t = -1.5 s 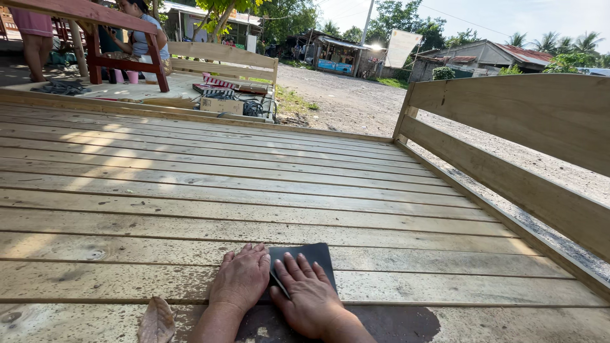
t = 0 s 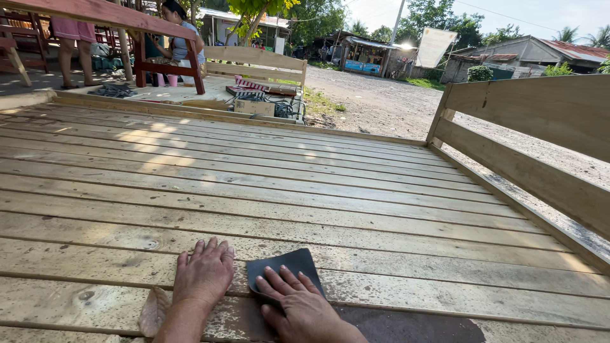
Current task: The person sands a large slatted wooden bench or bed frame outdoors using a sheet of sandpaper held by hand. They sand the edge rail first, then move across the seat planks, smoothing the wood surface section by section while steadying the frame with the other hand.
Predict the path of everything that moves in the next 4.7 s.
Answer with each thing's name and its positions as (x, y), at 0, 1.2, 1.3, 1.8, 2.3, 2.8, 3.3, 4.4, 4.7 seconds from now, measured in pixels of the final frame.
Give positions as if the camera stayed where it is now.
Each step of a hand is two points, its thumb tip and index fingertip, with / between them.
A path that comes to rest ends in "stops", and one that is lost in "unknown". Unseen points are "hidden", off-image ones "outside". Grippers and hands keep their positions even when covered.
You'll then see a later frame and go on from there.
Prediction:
dark gray sandpaper sheet: (284, 271) (263, 270) (277, 270) (268, 269) (462, 276) (312, 266) (265, 260) (294, 273) (287, 282)
left hand: (230, 250)/(223, 241) (221, 238)/(227, 246) (221, 238)/(224, 247) (226, 239)/(225, 245) (228, 240)/(224, 244) (220, 235)/(228, 237) (215, 233)/(228, 235) (223, 235)/(233, 240) (223, 236)/(233, 241)
right hand: (266, 310)/(261, 279) (240, 315)/(235, 284) (264, 309)/(257, 280) (236, 311)/(238, 276) (422, 273)/(431, 257) (288, 294)/(290, 264) (234, 292)/(240, 264) (268, 311)/(269, 278) (259, 321)/(262, 285)

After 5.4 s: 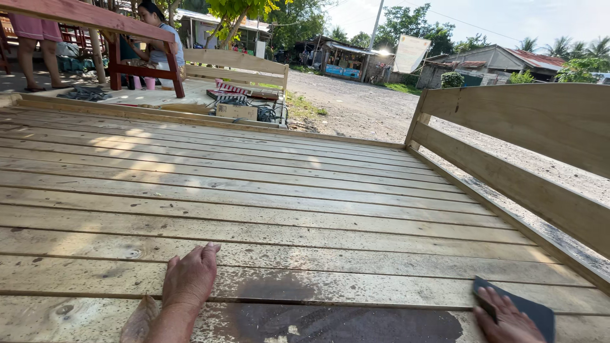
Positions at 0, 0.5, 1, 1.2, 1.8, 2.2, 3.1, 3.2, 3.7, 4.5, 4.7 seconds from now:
dark gray sandpaper sheet: (518, 307) (359, 311) (369, 305) (345, 297) (375, 308) (516, 324) (490, 305) (571, 313) (469, 310) (571, 321) (567, 312)
left hand: (209, 243)/(217, 248) (212, 253)/(214, 250) (268, 273)/(262, 253) (265, 276)/(263, 255) (256, 272)/(252, 250) (257, 267)/(241, 250) (417, 303)/(393, 275) (411, 303)/(387, 276) (409, 305)/(387, 276) (416, 310)/(391, 279) (452, 315)/(421, 280)
right hand: (468, 305)/(476, 283) outside/(342, 319) (341, 335)/(343, 303) (325, 335)/(326, 300) (373, 342)/(363, 312) (478, 326)/(475, 302) (483, 323)/(467, 302) (542, 316)/(530, 296) (462, 341)/(445, 315) (555, 342)/(533, 314) (565, 331)/(542, 306)

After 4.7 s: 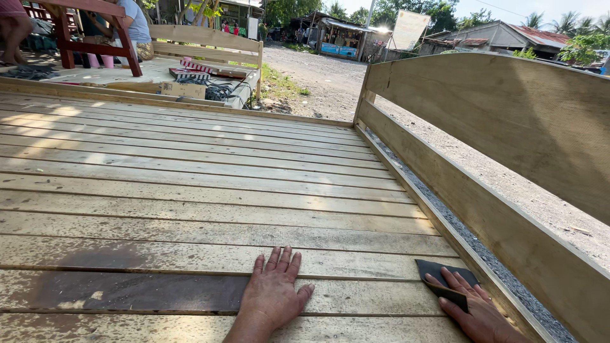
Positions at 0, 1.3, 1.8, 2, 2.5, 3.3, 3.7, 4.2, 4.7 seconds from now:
dark gray sandpaper sheet: (447, 280) (460, 291) (457, 288) (451, 279) (454, 283) (409, 290) (386, 276) (363, 276) (343, 280)
left hand: (307, 282)/(292, 251) (345, 285)/(332, 254) (345, 285)/(333, 254) (345, 285)/(333, 254) (345, 284)/(333, 254) (344, 282)/(335, 254) (339, 275)/(334, 253) (327, 253)/(327, 247) (314, 244)/(321, 238)
right hand: (440, 298)/(429, 275) (465, 312)/(448, 285) (461, 306)/(444, 282) (458, 294)/(438, 277) (459, 301)/(442, 281) (407, 319)/(399, 289) (377, 305)/(371, 275) (347, 299)/(344, 265) (320, 314)/(321, 280)

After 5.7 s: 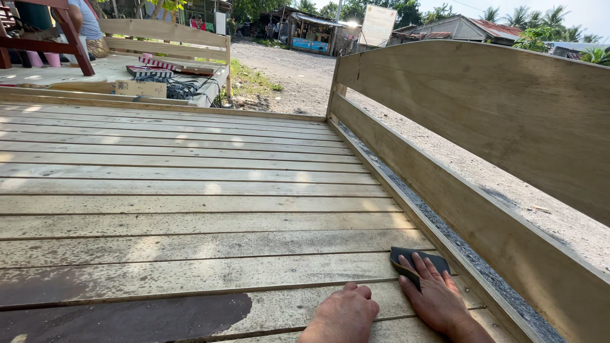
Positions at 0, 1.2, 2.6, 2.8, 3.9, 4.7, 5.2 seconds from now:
dark gray sandpaper sheet: (419, 264) (418, 263) (419, 263) (395, 264) (413, 239) (299, 242) (368, 256)
left hand: (365, 326)/(368, 317) (337, 297)/(341, 301) (286, 271)/(298, 279) (276, 255)/(286, 254) (269, 246)/(274, 249) (260, 241)/(260, 233) (263, 240)/(263, 230)
right hand: (400, 280)/(402, 258) (398, 280)/(400, 256) (402, 279)/(402, 256) (370, 284)/(373, 255) (387, 243)/(392, 225) (290, 265)/(289, 243) (352, 277)/(353, 253)

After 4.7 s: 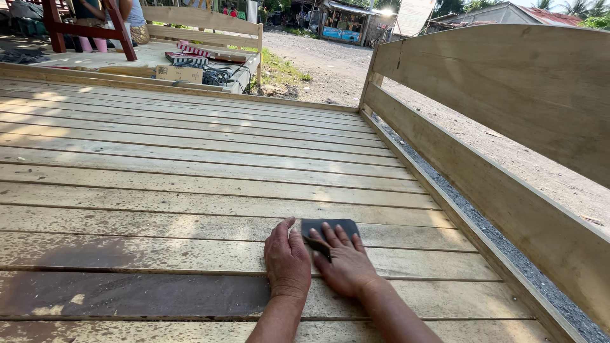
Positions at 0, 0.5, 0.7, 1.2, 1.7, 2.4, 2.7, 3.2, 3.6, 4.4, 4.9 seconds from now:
dark gray sandpaper sheet: (330, 233) (402, 253) (351, 260) (361, 273) (482, 287) (508, 319) (371, 313) (333, 309) (403, 307) (188, 303) (178, 308)
left hand: (293, 229)/(292, 221) (296, 228)/(296, 219) (291, 226)/(296, 219) (298, 227)/(300, 222) (300, 229)/(303, 225) (306, 230)/(306, 227) (303, 234)/(307, 232) (279, 239)/(291, 237) (218, 240)/(232, 236) (129, 234)/(152, 229) (87, 235)/(127, 222)
right hand: (320, 256)/(319, 234) (384, 274)/(385, 249) (345, 292)/(343, 262) (356, 309)/(351, 277) (483, 309)/(466, 281) outside/(487, 315) outside/(360, 321) outside/(323, 317) outside/(381, 306) outside/(180, 322) outside/(160, 329)

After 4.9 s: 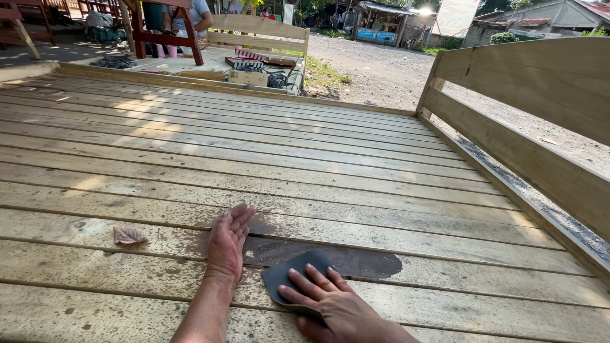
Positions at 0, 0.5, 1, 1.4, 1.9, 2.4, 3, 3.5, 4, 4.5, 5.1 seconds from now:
dark gray sandpaper sheet: (299, 275) (293, 276) (492, 282) (306, 263) (395, 260) (305, 243) (305, 243) (433, 260) (385, 254) (417, 259) (499, 272)
left hand: (224, 212)/(246, 205) (208, 208)/(229, 199) (230, 213)/(245, 207) (254, 222)/(258, 215) (256, 226)/(256, 220) (255, 227)/(256, 222) (262, 227)/(260, 225) (258, 227)/(255, 226) (253, 225)/(253, 225) (248, 230)/(249, 224) (260, 237)/(258, 224)
right hand: (301, 323)/(285, 291) (294, 326)/(279, 292) (472, 300)/(462, 269) (301, 302)/(297, 270) (412, 300)/(404, 288) (328, 279)/(311, 272) (323, 285)/(313, 281) (466, 295)/(445, 284) (414, 288)/(400, 281) (448, 295)/(435, 288) (533, 314)/(520, 300)

